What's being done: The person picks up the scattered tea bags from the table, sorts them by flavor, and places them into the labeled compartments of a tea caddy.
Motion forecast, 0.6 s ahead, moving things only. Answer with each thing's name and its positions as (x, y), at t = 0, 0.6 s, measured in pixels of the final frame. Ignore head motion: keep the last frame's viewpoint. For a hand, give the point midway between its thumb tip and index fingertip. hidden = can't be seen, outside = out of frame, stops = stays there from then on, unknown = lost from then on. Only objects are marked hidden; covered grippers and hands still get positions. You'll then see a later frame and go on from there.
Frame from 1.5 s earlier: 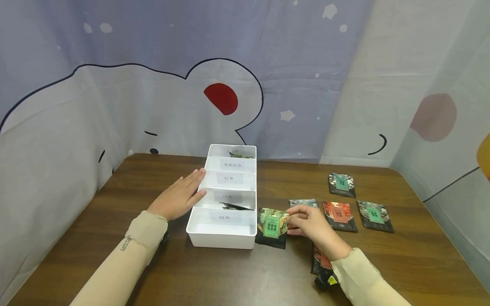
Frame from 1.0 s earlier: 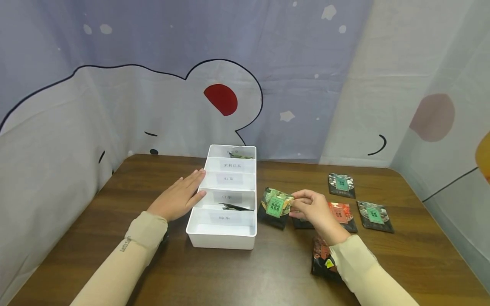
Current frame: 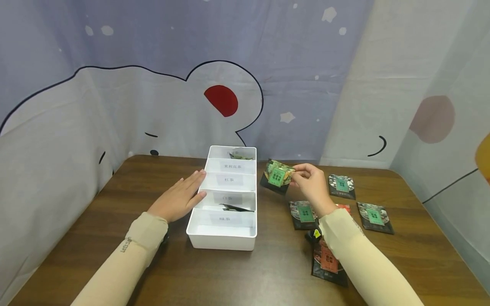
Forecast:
green and yellow tea bag: (276, 176) (271, 152)
right hand: (288, 171) (282, 148)

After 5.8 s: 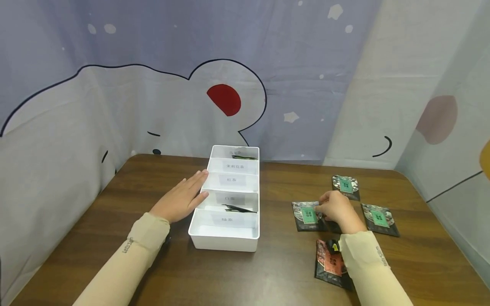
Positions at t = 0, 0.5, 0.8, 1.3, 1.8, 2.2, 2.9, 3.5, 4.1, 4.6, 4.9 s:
gray tea bag with green label: (309, 216) (307, 216) (308, 215) (304, 212) (298, 204) (294, 199) (284, 192) (268, 192) (242, 215) (238, 229) (234, 233)
right hand: (314, 204) (314, 205) (314, 204) (310, 201) (307, 195) (304, 191) (296, 186) (284, 188) (258, 209) (253, 224) (250, 231)

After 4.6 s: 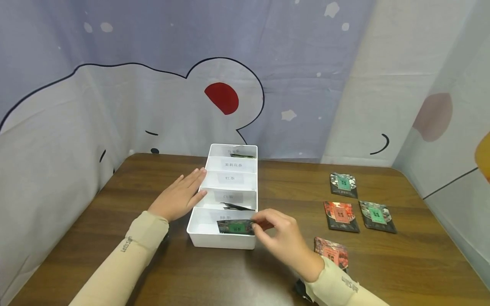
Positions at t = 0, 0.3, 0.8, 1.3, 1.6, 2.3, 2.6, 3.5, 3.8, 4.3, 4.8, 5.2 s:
dark red tea bag: (332, 254) (332, 254) (332, 254) (332, 254) (332, 254) (332, 254) (333, 260) (327, 256) (324, 251) (319, 242) (307, 226) (296, 205)
right hand: (251, 222) (249, 229) (250, 232) (254, 230) (265, 228) (315, 238) (323, 242) (330, 246) (325, 238) (320, 225) (313, 212) (307, 197)

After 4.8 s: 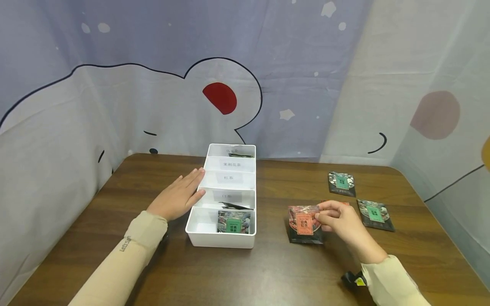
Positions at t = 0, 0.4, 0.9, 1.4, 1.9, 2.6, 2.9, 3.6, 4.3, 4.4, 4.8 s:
dark red tea bag: (305, 224) (293, 204) (286, 187) (274, 174) (259, 163) (239, 170) (239, 179) (238, 187) stops
right hand: (311, 211) (305, 196) (298, 182) (287, 170) (272, 160) (250, 166) (248, 174) (249, 187) (252, 186) (254, 186) (281, 185)

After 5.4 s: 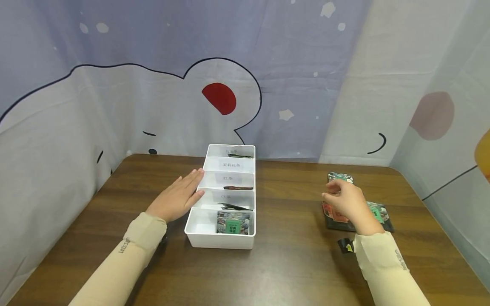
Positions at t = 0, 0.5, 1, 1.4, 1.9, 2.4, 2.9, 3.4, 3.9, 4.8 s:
orange-red and black tea bag: (335, 217) (335, 214) (335, 214) (334, 212) (330, 211) (323, 206) (311, 196) (296, 189) (282, 176) (248, 163)
right hand: (320, 190) (336, 205) (336, 213) (334, 212) (335, 203) (326, 197) (317, 192) (303, 188) (290, 175) (258, 161)

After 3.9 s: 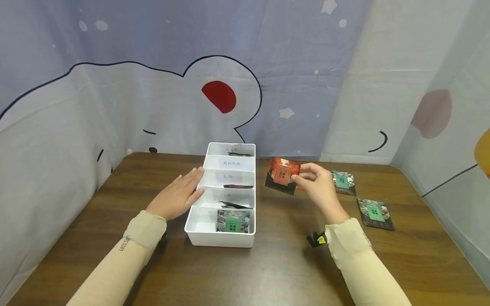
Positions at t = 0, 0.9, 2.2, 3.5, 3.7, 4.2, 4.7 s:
orange-red and black tea bag: (282, 175) (248, 162) (238, 186) stops
right hand: (290, 173) (258, 159) (249, 185) (319, 170) (327, 168) (338, 177) (337, 181)

